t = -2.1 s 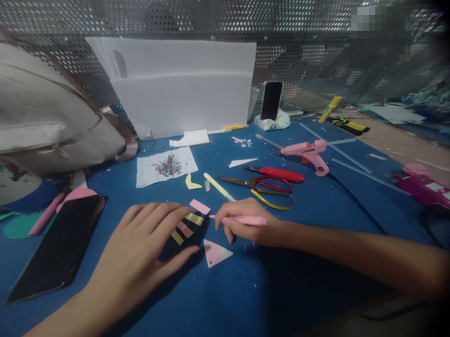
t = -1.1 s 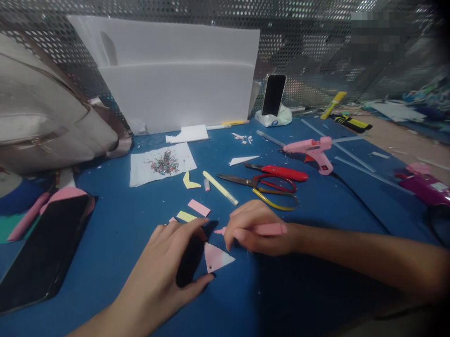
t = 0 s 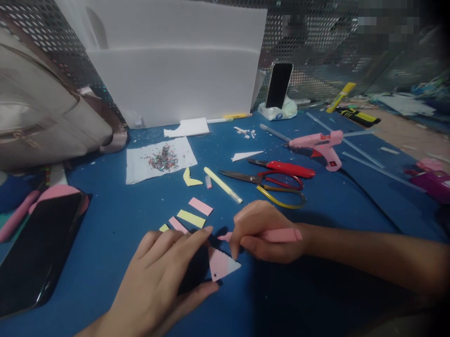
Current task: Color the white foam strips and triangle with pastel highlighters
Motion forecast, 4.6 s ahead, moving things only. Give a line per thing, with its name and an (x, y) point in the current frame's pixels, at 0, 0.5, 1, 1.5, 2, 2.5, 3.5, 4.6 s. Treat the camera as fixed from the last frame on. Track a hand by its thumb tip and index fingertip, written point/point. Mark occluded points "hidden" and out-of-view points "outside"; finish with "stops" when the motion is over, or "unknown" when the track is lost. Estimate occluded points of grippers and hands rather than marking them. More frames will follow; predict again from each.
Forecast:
pink highlighter: (264, 235) (269, 241) (257, 233) (252, 234) (251, 237) (260, 237) (255, 238) (259, 241)
pink and white foam triangle: (221, 264) (219, 260) (216, 255) stops
left hand: (212, 275)/(208, 232) (212, 270)/(205, 222) (206, 263)/(203, 220) stops
right hand: (240, 244)/(235, 262) (244, 250)/(250, 271) (233, 228)/(246, 242) (228, 231)/(247, 241) (230, 237)/(247, 244) (238, 236)/(254, 247) (235, 238)/(250, 248) (237, 235)/(257, 245)

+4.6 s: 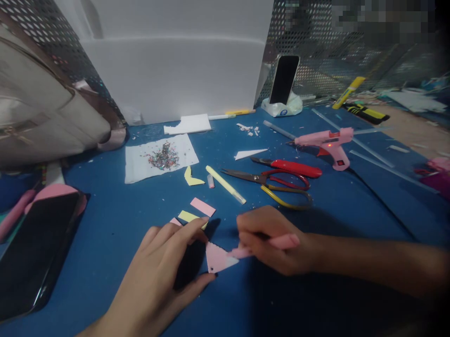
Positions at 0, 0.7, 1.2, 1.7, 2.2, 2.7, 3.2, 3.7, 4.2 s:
pink highlighter: (266, 246) (265, 255) (261, 257) (261, 254) (264, 239) (265, 237) (264, 226) (254, 227) (254, 227)
pink and white foam triangle: (218, 259) (217, 259) (217, 259) (217, 258) (217, 257) (220, 244) (220, 244) (213, 239) (214, 242)
left hand: (206, 265)/(206, 221) (207, 266)/(207, 221) (207, 264)/(207, 222) (206, 266)/(205, 224) (204, 265)/(206, 223) (197, 254)/(207, 221) (203, 260)/(206, 223) (206, 267)/(207, 223) (204, 257)/(201, 214)
right hand: (242, 239)/(263, 250) (242, 242)/(266, 251) (241, 250)/(262, 261) (240, 245)/(262, 255) (239, 232)/(262, 246) (243, 219)/(259, 241) (242, 212)/(241, 226) (233, 228)/(221, 227) (234, 226)/(220, 228)

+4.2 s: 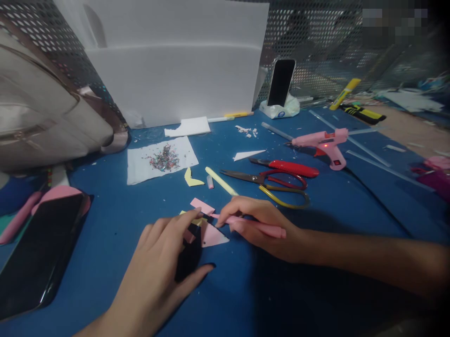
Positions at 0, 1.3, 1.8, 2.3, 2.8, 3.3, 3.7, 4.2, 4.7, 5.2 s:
pink highlighter: (251, 225) (252, 224) (252, 224) (251, 224) (247, 230) (249, 231) (259, 226) (255, 232) (259, 235) (258, 241)
pink and white foam triangle: (212, 236) (212, 236) (212, 236) (212, 236) (212, 236) (213, 248) (215, 250) (212, 253) stops
right hand: (231, 224)/(218, 226) (233, 221)/(221, 226) (233, 220)/(221, 225) (231, 220)/(219, 225) (228, 228)/(216, 232) (230, 230)/(217, 233) (234, 228)/(233, 234) (236, 245)/(228, 245) (234, 233)/(243, 242) (235, 241)/(248, 247)

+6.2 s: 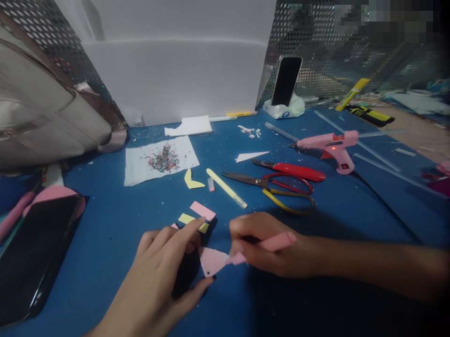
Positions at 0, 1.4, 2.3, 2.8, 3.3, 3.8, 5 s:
pink highlighter: (263, 247) (261, 243) (259, 241) (261, 241) (261, 241) stops
right hand: (235, 245)/(247, 256) (233, 240)/(250, 253) (233, 237)/(249, 254) (232, 236)/(245, 254) (231, 235)/(248, 253) (231, 232)/(244, 250) (232, 231)/(250, 250)

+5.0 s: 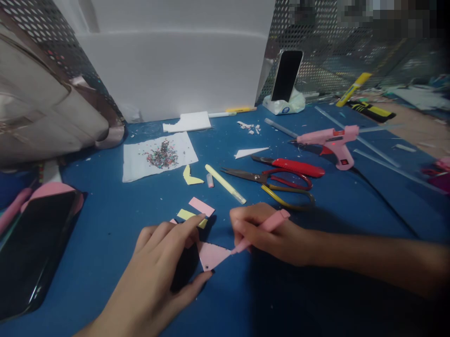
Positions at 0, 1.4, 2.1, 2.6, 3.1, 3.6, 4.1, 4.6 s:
pink highlighter: (261, 232) (260, 231) (258, 234) (257, 234) (258, 233) (272, 236) (260, 242) (263, 245)
pink and white foam triangle: (212, 256) (212, 256) (211, 255) (211, 255) (212, 256) (217, 264) stops
right hand: (231, 226)/(249, 245) (231, 224)/(250, 246) (228, 237)/(243, 245) (228, 240)/(243, 245) (229, 238)/(232, 242) (241, 228)/(246, 248) (230, 243)/(251, 245) (231, 248)/(257, 249)

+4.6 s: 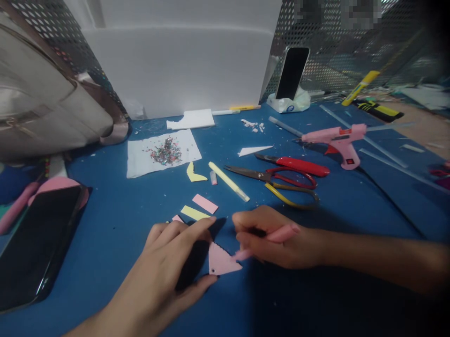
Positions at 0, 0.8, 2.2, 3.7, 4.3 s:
pink highlighter: (267, 242) (260, 239) (262, 243) (254, 245) (258, 248)
right hand: (235, 244)/(261, 246) (232, 245)/(253, 246) (231, 259)/(244, 253) (233, 272)/(234, 260) (236, 278)/(234, 265)

